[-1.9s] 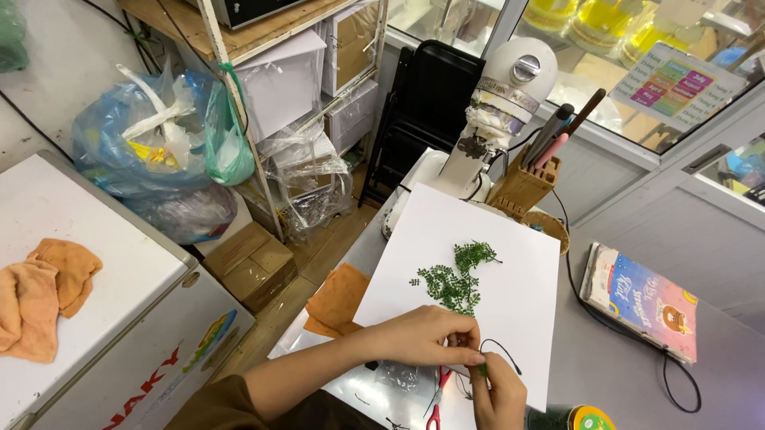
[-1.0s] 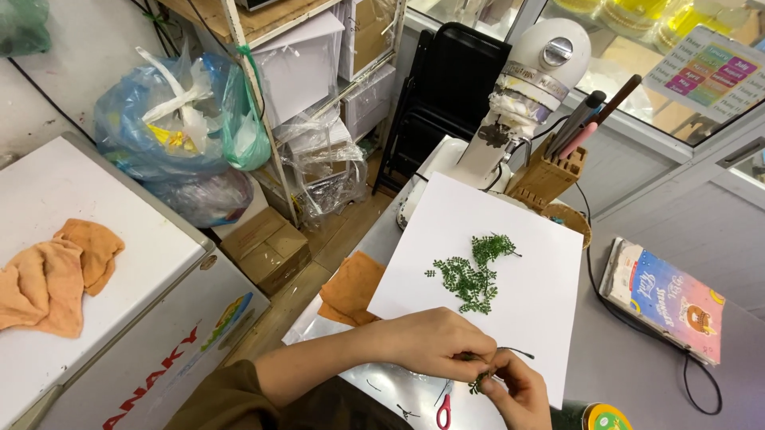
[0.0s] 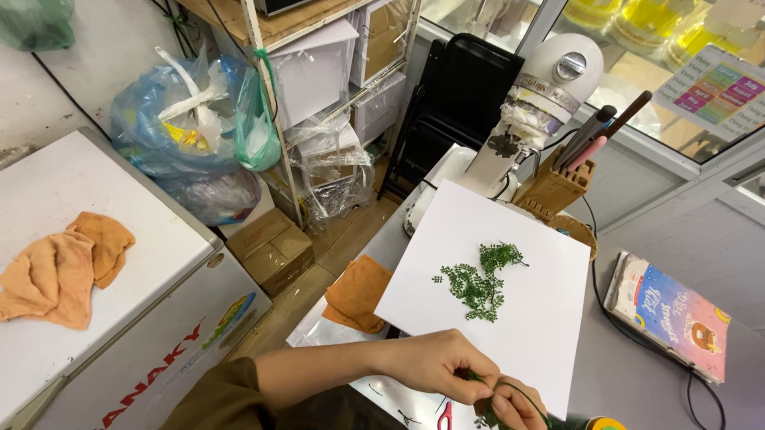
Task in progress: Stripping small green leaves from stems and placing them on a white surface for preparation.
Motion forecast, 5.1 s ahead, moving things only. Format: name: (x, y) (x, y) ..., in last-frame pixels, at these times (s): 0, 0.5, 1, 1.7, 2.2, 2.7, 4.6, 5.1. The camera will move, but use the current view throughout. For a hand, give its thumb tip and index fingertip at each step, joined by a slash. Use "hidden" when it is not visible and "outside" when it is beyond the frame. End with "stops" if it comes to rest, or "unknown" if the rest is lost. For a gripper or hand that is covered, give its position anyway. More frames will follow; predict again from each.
green sprig with thin curved stem: (490, 394) (525, 382) (510, 353) (485, 328) (475, 363) (486, 376) (525, 423) (525, 423)
left hand: (480, 396)/(470, 398) (483, 321)/(471, 314) (505, 368)/(486, 348) (480, 356)/(475, 330) (479, 375)/(457, 346) (477, 400)/(463, 400) (466, 310)/(487, 303) (489, 282)/(507, 284)
right hand: (496, 395)/(489, 393) (538, 375)/(522, 390) (515, 354)/(503, 359) (501, 325)/(513, 303) (482, 360)/(479, 358) (489, 384)/(481, 402) unknown

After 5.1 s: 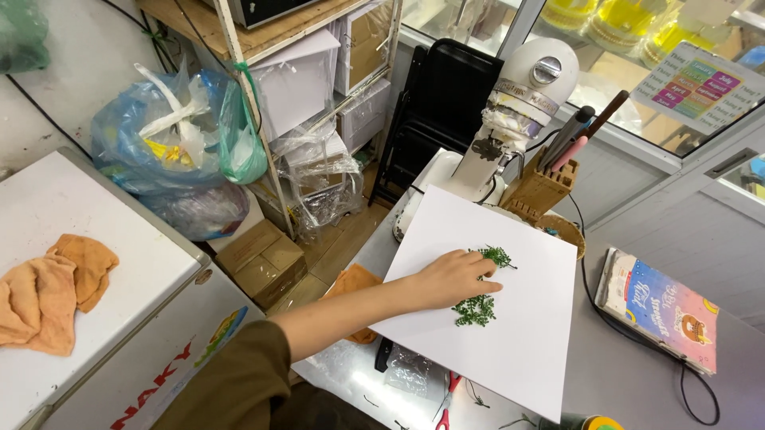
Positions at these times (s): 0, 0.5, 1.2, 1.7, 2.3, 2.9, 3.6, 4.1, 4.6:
long leafy green sprig: (491, 257) (492, 260) (488, 306) (483, 344) (489, 353) (481, 363) (479, 360) (478, 405) (552, 382)
bushy green sprig: (500, 257) (489, 247) (468, 241) stops
left hand: (477, 283)/(495, 284) (492, 251)/(492, 242) (482, 313)/(489, 261) (475, 339)/(485, 341) (486, 352)/(477, 320) (483, 350)/(485, 345) (484, 374)/(470, 349) (481, 380)/(468, 397) (462, 307)/(454, 326)

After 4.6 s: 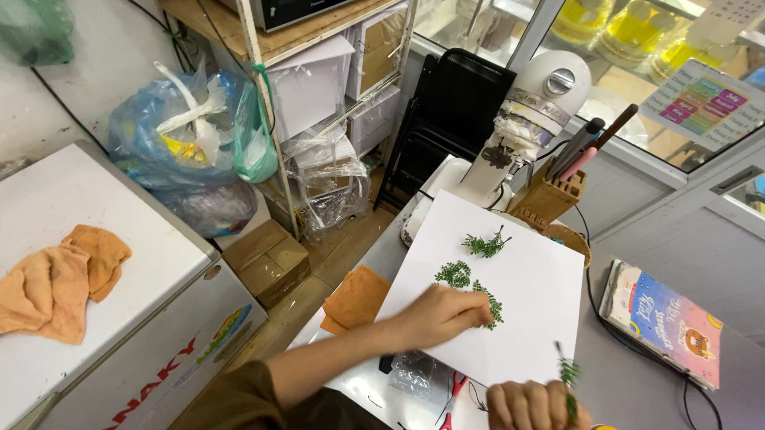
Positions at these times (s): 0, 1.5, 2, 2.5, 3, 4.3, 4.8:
long leafy green sprig: (568, 382) (511, 385) (557, 382) (512, 338) (501, 393) (498, 370) (553, 379)
left hand: (477, 308)/(467, 327) (496, 378)/(486, 396) (490, 339)/(486, 355) (494, 325)/(487, 317) (488, 408)/(468, 414) (481, 371)/(473, 361) (482, 337)/(485, 335)
right hand: (572, 392)/(555, 426) (530, 377)/(531, 407) (512, 406)/(513, 418) (514, 358)/(496, 368) (498, 409)/(490, 417) (512, 376)/(506, 407) (555, 388)/(526, 392)

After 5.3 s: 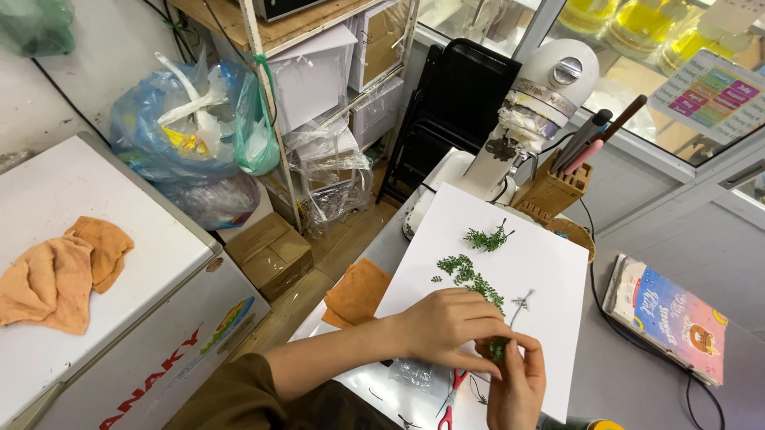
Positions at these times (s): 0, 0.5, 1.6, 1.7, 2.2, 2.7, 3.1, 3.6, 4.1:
long leafy green sprig: (503, 338) (497, 352) (472, 346) (479, 330) (485, 355) (573, 398) (536, 374) (479, 349) (460, 386)
left hand: (497, 367)/(507, 331) (484, 376)/(485, 354) (470, 352)/(459, 362) (477, 334)/(470, 346) (474, 351)/(467, 363) (484, 358)/(471, 370) (481, 321)/(489, 310) (470, 367)/(458, 361) (445, 425)/(419, 427)
right hand: (516, 345)/(508, 333) (501, 359)/(503, 358) (512, 343)/(506, 347) (506, 323)/(502, 311) (499, 339)/(483, 345) (558, 415)/outside (554, 366)/(542, 391) (478, 370)/(477, 372) (467, 409)/(467, 405)

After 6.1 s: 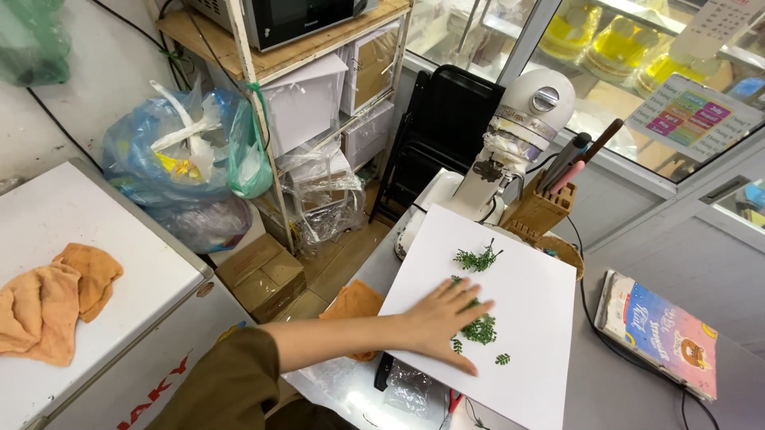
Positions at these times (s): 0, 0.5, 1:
pile of small green leaves: (476, 325) (469, 316) (465, 305)
left hand: (470, 369)/(486, 292) (482, 348)/(487, 338) (498, 261)/(478, 241)

